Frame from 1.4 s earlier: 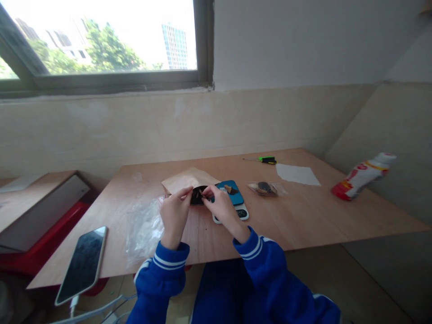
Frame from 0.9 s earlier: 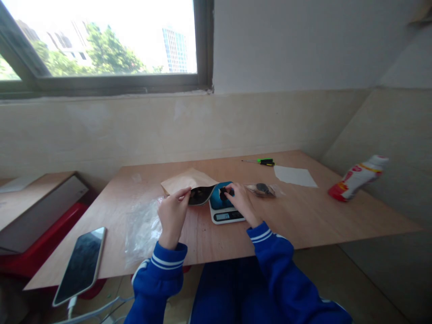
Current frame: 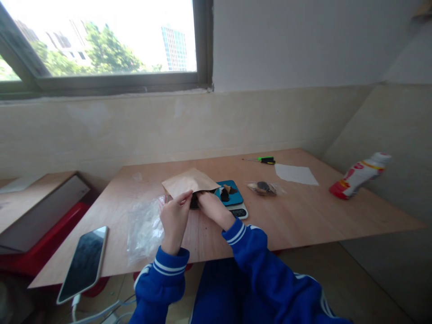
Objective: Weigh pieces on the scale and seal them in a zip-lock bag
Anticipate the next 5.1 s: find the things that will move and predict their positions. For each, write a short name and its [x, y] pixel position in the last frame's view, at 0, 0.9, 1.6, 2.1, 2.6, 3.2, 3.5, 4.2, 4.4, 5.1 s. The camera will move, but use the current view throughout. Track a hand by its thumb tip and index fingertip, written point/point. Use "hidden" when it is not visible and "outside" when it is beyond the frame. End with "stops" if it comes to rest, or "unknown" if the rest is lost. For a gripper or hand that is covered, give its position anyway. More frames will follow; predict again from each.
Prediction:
curved dried peel piece: hidden [194, 210] [217, 196] [218, 200] stops
small dried peel piece: hidden hidden hidden hidden hidden [196, 204] [222, 198] [223, 195] hidden hidden
left hand: [189, 195]/[190, 191] [183, 197]/[184, 192] [177, 194]/[177, 191] [183, 196]/[183, 192] [185, 200]/[185, 196] [179, 195]/[179, 192] [178, 195]/[178, 191] [180, 196]/[180, 193] [182, 198]/[183, 195] [183, 205]/[183, 202]
right hand: [199, 198]/[192, 193] [200, 206]/[193, 209] [218, 194]/[217, 196] [198, 203]/[188, 199] unknown

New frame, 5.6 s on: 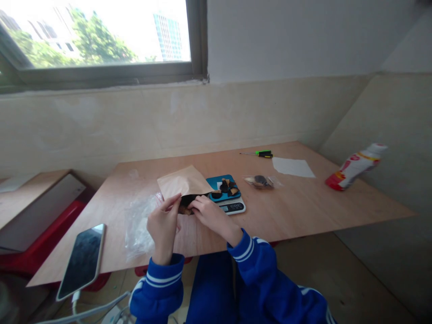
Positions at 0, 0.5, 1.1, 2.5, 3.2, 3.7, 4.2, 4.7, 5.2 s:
clear zip-lock bag: hidden hidden hidden hidden hidden [149, 222] [151, 221] [198, 202] [194, 217]
brown dried peel piece: [188, 210] [185, 210] [218, 180] hidden [216, 180] stops
left hand: [178, 199]/[179, 195] [176, 199]/[178, 195] [167, 188]/[165, 184] [169, 195]/[171, 193] [178, 201]/[179, 199] [170, 223]/[166, 219] [161, 221]/[159, 221] [209, 222]/[210, 222] [197, 231]/[197, 222]
right hand: [194, 208]/[188, 211] [189, 211]/[185, 211] [219, 181]/[217, 179] unknown

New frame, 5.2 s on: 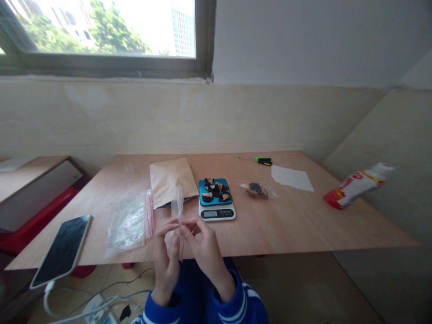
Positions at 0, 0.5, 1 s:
clear zip-lock bag: [177, 221] [175, 227] [136, 225]
left hand: [177, 236]/[178, 226] [171, 232]/[172, 225] [124, 226]/[125, 225]
right hand: [182, 226]/[180, 224] [177, 228]/[178, 231] [195, 196]/[193, 202]

